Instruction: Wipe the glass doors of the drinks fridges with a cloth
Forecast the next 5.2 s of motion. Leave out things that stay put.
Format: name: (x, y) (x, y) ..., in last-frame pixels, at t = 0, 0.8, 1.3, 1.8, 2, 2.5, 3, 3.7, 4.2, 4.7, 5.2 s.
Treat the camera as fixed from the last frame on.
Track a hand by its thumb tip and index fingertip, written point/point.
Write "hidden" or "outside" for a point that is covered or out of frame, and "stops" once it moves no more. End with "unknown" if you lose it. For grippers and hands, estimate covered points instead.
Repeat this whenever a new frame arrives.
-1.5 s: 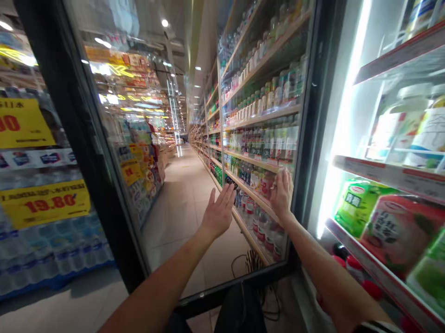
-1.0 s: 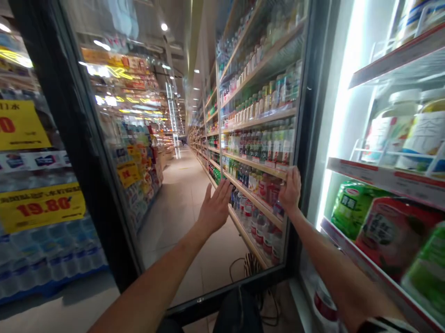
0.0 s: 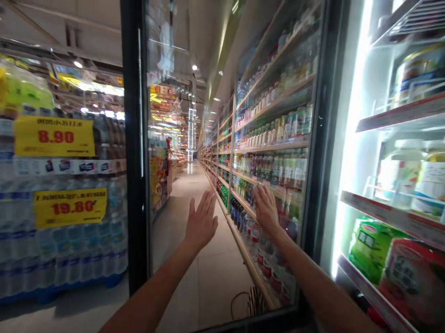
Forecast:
small whitish cloth: (261, 189) (221, 194) (243, 174) (232, 176) (230, 186) (239, 187) (230, 198) (240, 194) (232, 204) (259, 196) (248, 200)
left hand: (215, 215)/(215, 196) (195, 218)/(192, 198) (191, 220)/(189, 200) (196, 221)/(188, 200) stops
right hand: (263, 201)/(259, 187) (230, 201)/(219, 189) (234, 193)/(230, 178) (230, 194)/(226, 180) (227, 201)/(219, 188) (235, 204)/(231, 189) (234, 208)/(227, 194) (239, 207)/(236, 193) (234, 214)/(228, 201) (245, 211)/(246, 197) (250, 212)/(249, 198)

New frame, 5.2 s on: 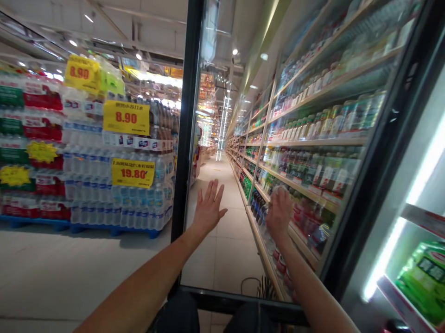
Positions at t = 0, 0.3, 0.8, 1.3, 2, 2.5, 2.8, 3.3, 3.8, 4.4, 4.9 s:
small whitish cloth: (280, 192) (306, 194) (312, 195) (295, 195) (328, 181) (324, 173) (339, 178) (318, 166) (270, 169) (264, 167) (266, 157)
right hand: (280, 204)/(281, 190) (289, 204)/(293, 190) (300, 205)/(304, 190) (295, 206)/(293, 191) (310, 188)/(318, 173) (309, 183)/(313, 169) (321, 184)/(327, 169) (300, 178)/(305, 163) (270, 181)/(266, 168) (256, 181)/(251, 169) (256, 175)/(253, 160)

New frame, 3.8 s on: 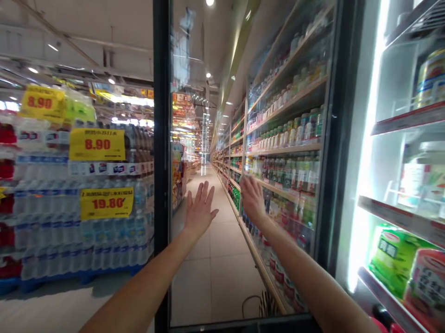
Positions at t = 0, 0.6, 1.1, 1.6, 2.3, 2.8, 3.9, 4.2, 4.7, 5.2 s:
small whitish cloth: (247, 181) (242, 180) (242, 172) (202, 176) (182, 207) (213, 197) (304, 229) (291, 230) (301, 237) (282, 232)
left hand: (216, 208)/(214, 188) (207, 217)/(209, 198) (203, 224)/(205, 202) (178, 217)/(177, 196) (164, 223)/(163, 202) (183, 231)/(186, 209) (225, 255)/(224, 232) (227, 256)/(225, 232) (224, 265)/(224, 241) (209, 275)/(212, 250)
right hand: (249, 193)/(243, 181) (237, 195)/(230, 184) (235, 189)/(230, 176) (203, 194)/(194, 183) (185, 221)/(174, 216) (214, 217)/(204, 208) (286, 239)/(290, 225) (286, 243)/(286, 229) (287, 246)/(292, 231) (267, 245)/(270, 230)

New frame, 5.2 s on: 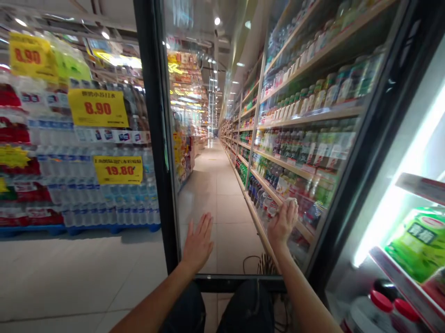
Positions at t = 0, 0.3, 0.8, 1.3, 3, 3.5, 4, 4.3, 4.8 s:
small whitish cloth: (291, 205) (261, 209) (257, 199) (216, 202) hidden (302, 14) (382, 34) (330, 12) (309, 8)
left hand: (213, 238)/(215, 217) (208, 238)/(209, 217) (206, 237)/(207, 216) (198, 230)/(198, 210) (191, 110)/(184, 85) (208, 73)/(199, 46) (221, 59)/(203, 26) (221, 53)/(207, 21) (212, 62)/(205, 32)
right hand: (272, 217)/(278, 203) (254, 222)/(250, 208) (245, 216)/(243, 202) (221, 209)/(212, 199) unknown

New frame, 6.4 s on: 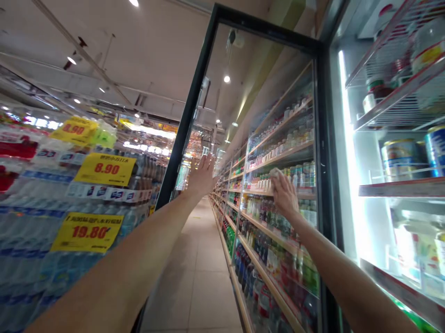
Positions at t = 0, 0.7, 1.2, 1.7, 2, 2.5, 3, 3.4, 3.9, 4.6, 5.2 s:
small whitish cloth: (276, 176) (256, 174) (244, 150) (234, 170) (228, 183) (252, 181) (244, 221) (255, 226) (237, 230) (269, 219) (226, 210)
right hand: (275, 188)/(271, 177) (259, 183)/(256, 174) (240, 162)/(241, 154) unknown

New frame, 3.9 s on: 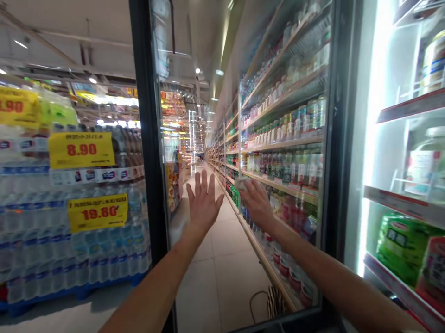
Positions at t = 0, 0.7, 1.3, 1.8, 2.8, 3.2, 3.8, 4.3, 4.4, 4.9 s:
small whitish cloth: (242, 184) (275, 168) (227, 167) (238, 170) (230, 182) (234, 184) (215, 169) (197, 169) (209, 173) (203, 179)
left hand: (222, 194)/(213, 175) (220, 194)/(213, 176) (227, 179)/(231, 166) (236, 180)/(239, 167) (225, 194)/(233, 183) (229, 196)/(236, 185) (224, 187)/(225, 174) (210, 184)/(207, 166) (217, 189)/(217, 172) (212, 197)/(212, 181)
right hand: (251, 197)/(242, 188) (270, 186)/(268, 171) (262, 186)/(267, 169) (264, 189)/(266, 175) stops

